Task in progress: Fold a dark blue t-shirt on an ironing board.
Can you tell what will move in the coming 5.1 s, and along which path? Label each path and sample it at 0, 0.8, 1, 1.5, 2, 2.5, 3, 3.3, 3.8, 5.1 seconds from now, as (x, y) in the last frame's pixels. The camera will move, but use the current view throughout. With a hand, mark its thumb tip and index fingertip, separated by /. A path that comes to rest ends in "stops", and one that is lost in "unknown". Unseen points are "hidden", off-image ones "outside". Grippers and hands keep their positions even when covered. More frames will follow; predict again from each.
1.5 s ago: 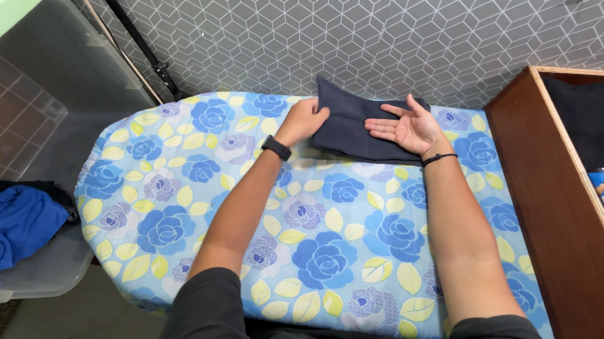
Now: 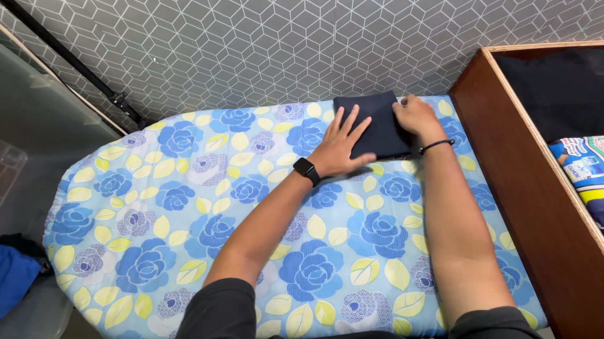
dark blue t-shirt: (374, 125) (366, 127) (361, 135) (332, 154) (332, 154) (333, 141) (338, 142) (343, 143) (338, 142) (338, 140)
left hand: (370, 154)/(367, 117) (338, 154)/(342, 132) (326, 158)/(333, 138) (302, 175)/(295, 152) (313, 113)/(301, 128) (311, 104)/(298, 107) (323, 118)/(301, 103) (335, 126)/(320, 107) (315, 120)/(317, 116) (309, 126)/(314, 116)
right hand: (394, 105)/(403, 101) (386, 106)/(402, 107) (386, 112)/(397, 118) (358, 125)/(355, 117) (359, 116)/(356, 119) (358, 106)/(355, 109) (361, 106)/(360, 105) (356, 104)/(361, 95) (327, 131)/(339, 108) (315, 141)/(320, 119)

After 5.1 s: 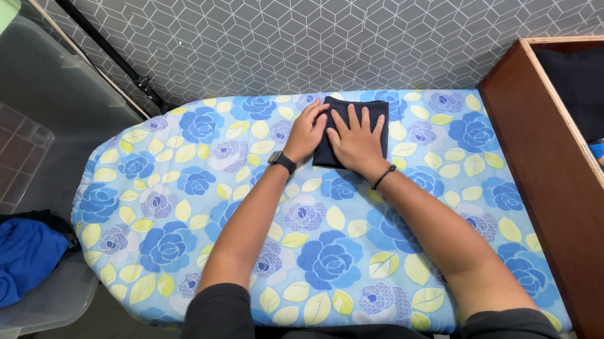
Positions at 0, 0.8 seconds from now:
left hand: (323, 118)/(328, 108) (335, 163)/(347, 147)
right hand: (329, 133)/(335, 110) (366, 117)/(388, 118)

